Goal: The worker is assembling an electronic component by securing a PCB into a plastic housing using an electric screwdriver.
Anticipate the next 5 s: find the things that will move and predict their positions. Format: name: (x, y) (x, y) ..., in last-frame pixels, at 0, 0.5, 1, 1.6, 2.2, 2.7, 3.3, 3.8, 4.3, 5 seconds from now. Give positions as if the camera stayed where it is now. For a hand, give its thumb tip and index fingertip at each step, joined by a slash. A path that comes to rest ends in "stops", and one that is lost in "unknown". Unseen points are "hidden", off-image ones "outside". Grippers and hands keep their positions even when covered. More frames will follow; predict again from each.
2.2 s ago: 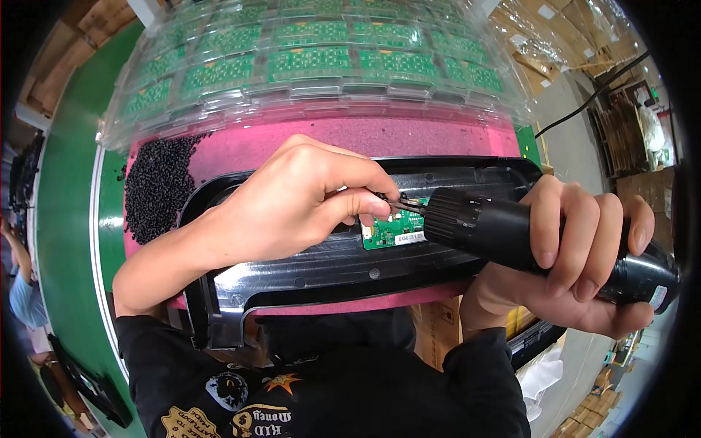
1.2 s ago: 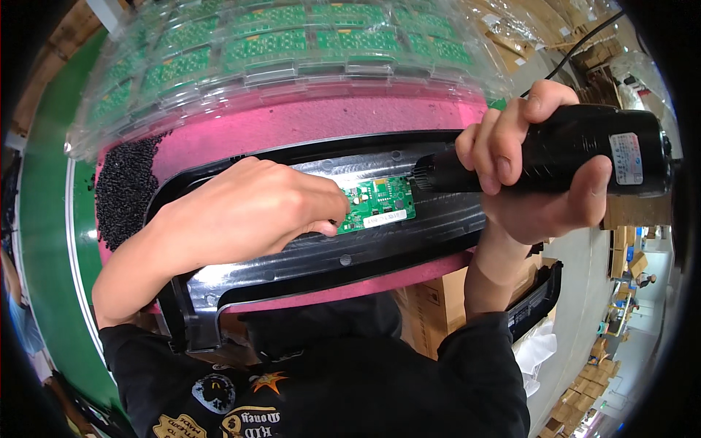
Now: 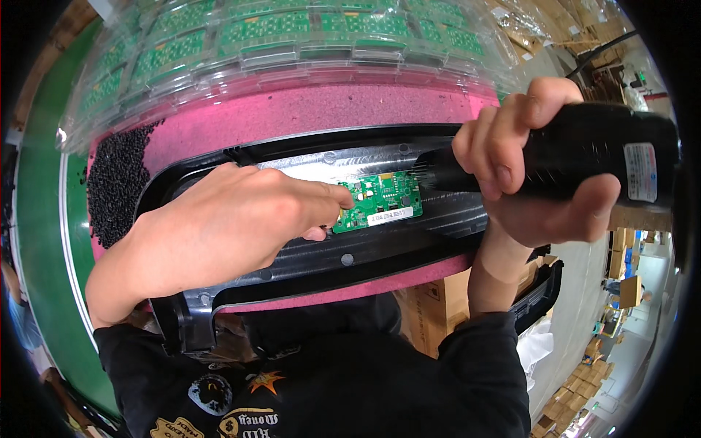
black electric screwdriver: (542, 157) (556, 173) (537, 243) (534, 246) (529, 264) (520, 270) (520, 265) (563, 212) (546, 203) (532, 248)
few small black screws: hidden hidden (357, 179) (355, 174) (350, 197) (345, 187) (349, 220) hidden hidden hidden
left hand: (311, 224)/(293, 223) (315, 217)/(309, 213) (353, 192)/(367, 196) (343, 183)/(359, 194) (359, 208)/(352, 229) (344, 206)/(348, 225) (354, 202)/(353, 227) (311, 178)/(282, 184) (314, 194)/(287, 196) (334, 204)/(353, 187)
right hand: (636, 190)/(528, 91) (641, 219)/(553, 100) unknown

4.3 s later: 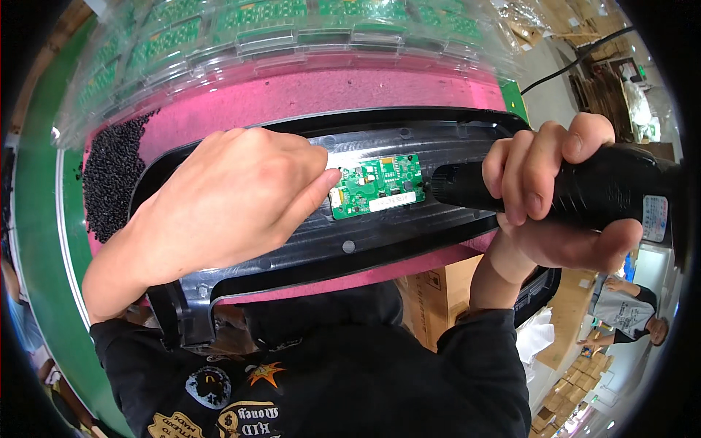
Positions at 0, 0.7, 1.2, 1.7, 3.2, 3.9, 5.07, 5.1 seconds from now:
black electric screwdriver: (553, 186) (543, 235) (539, 243) (519, 154) (507, 193) (510, 198) (498, 77) (500, 73)
few small black screws: hidden hidden (356, 186) hidden (349, 166) hidden hidden hidden
left hand: (313, 180)/(286, 182) (335, 189)/(354, 171) (347, 194)/(361, 169) (318, 140)/(350, 121) (336, 189)/(328, 162) (285, 361)/(258, 382) unknown
right hand: (636, 281)/(580, 140) (632, 370)/(653, 237) (635, 372)/(665, 260) unknown

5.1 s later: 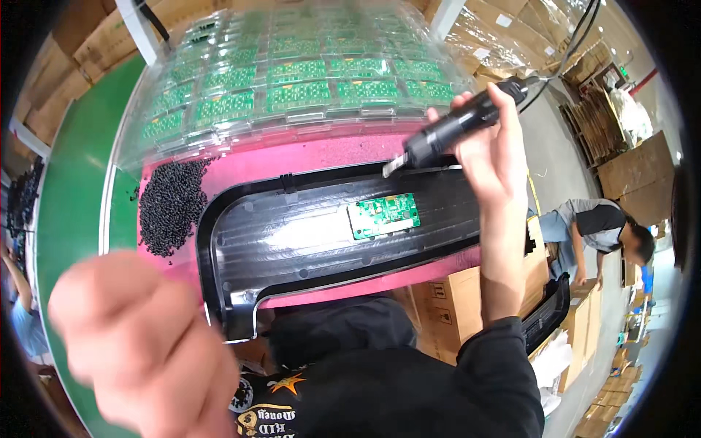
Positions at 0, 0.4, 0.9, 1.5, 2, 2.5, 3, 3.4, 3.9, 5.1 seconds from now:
black electric screwdriver: (460, 124) (440, 138) stops
black plastic housing: (350, 227) (360, 222) (304, 155) (64, 263) (58, 288) stops
black plastic housing: (547, 313) (541, 318) (538, 321) (579, 236) (410, 227) (350, 237) stops
green circuit board: (383, 216) (379, 218) (286, 157) (58, 278) (51, 293) stops
green circuit board: hidden hidden hidden hidden hidden hidden hidden (216, 46) (356, 137) (382, 215)
left hand: (260, 385)/(230, 400) (252, 199)/(258, 175) (111, 251)/(107, 229) (63, 291)/(66, 283) (85, 188)/(78, 166) (333, 155)/(328, 129) (315, 179)/(311, 177) (277, 173)/(276, 166) (327, 153)/(345, 131) (342, 247)/(350, 201)
right hand: (497, 81)/(476, 89) (582, 200)/(582, 182) (527, 299)/(533, 317) (556, 272)/(566, 269) (488, 267)/(491, 262) (332, 62)/(332, 47) (208, 51)/(214, 35) (237, 40)/(231, 30) (411, 155)/(393, 104) (421, 230)/(418, 193)

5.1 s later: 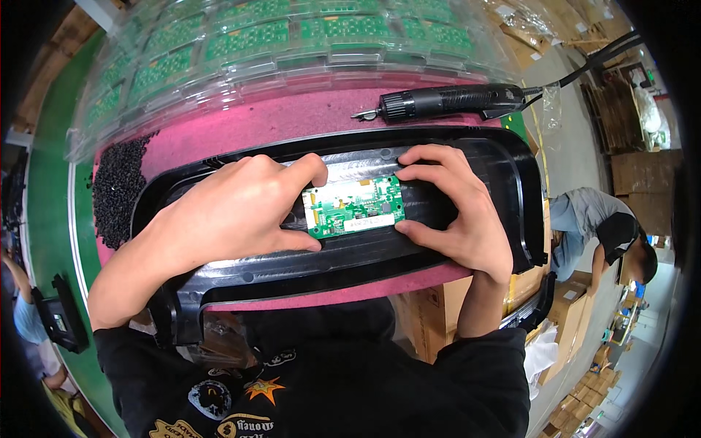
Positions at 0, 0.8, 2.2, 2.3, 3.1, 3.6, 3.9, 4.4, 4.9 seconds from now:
black electric screwdriver: (447, 102) (447, 102) (510, 167) (521, 187) (558, 186) (541, 145) (530, 149) (521, 137) (530, 206)
few small black screws: hidden hidden (318, 182) (327, 187) hidden hidden hidden hidden (333, 194)
left hand: (300, 242)/(312, 182) (132, 180)/(132, 153) (310, 170)/(319, 161) (304, 176)/(310, 162) (308, 228)/(309, 212) (299, 239)/(295, 224) (299, 248)/(303, 231) (309, 235)/(310, 218) (311, 206)/(320, 183)
right hand: (408, 224)/(408, 177) (526, 138)/(538, 103) (674, 214)/(626, 82) unknown

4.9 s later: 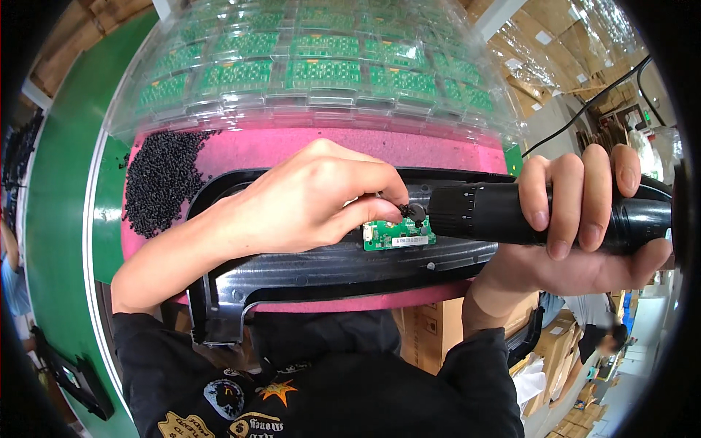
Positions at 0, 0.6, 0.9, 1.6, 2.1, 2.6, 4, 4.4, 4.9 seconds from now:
black electric screwdriver: (537, 214) (515, 193) (500, 173) (502, 191) (517, 223) (502, 251) (545, 222) (540, 218) (519, 167)
left hand: (385, 216)/(394, 200) (375, 151)/(366, 146) (376, 174)/(353, 165) (350, 198)/(355, 189) (377, 210)/(374, 206) (386, 182)/(362, 182) (344, 178)/(360, 145) (309, 186)/(318, 159) (273, 183)/(279, 162)
right hand: (664, 259)/(631, 180) (619, 216)/(527, 139) (575, 177)/(473, 131) (590, 218)/(485, 138) (614, 283)/(548, 184) (509, 361)/(456, 259) (604, 254)/(544, 192) (591, 243)/(527, 193) (565, 128)/(540, 126)

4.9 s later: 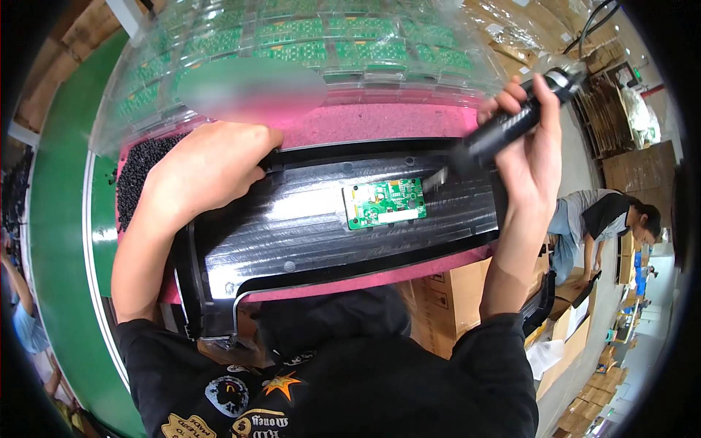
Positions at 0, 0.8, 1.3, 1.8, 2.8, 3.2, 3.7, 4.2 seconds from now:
black electric screwdriver: (506, 126) (479, 140) (460, 150) stops
black plastic housing: (350, 214) (391, 157) (34, 246) (48, 264) (61, 318) stops
black plastic housing: hidden hidden hidden hidden (554, 257) (379, 233) (354, 239) (354, 239)
green circuit board: (384, 204) (386, 154) (83, 259) (47, 279) (56, 320) stops
left hand: (252, 173)/(256, 151) (114, 192)/(112, 163) (43, 315)/(42, 304) (46, 295)/(51, 287) (261, 135)/(269, 128) (289, 212)/(297, 179) (283, 205)/(270, 187) (286, 200)/(283, 187)
right hand: (547, 78)/(520, 79) (456, 432)/(472, 419) outside (499, 276)/(517, 292) (534, 295)/(536, 300) (455, 286)/(458, 282) (202, 17)/outside (191, 4)/outside

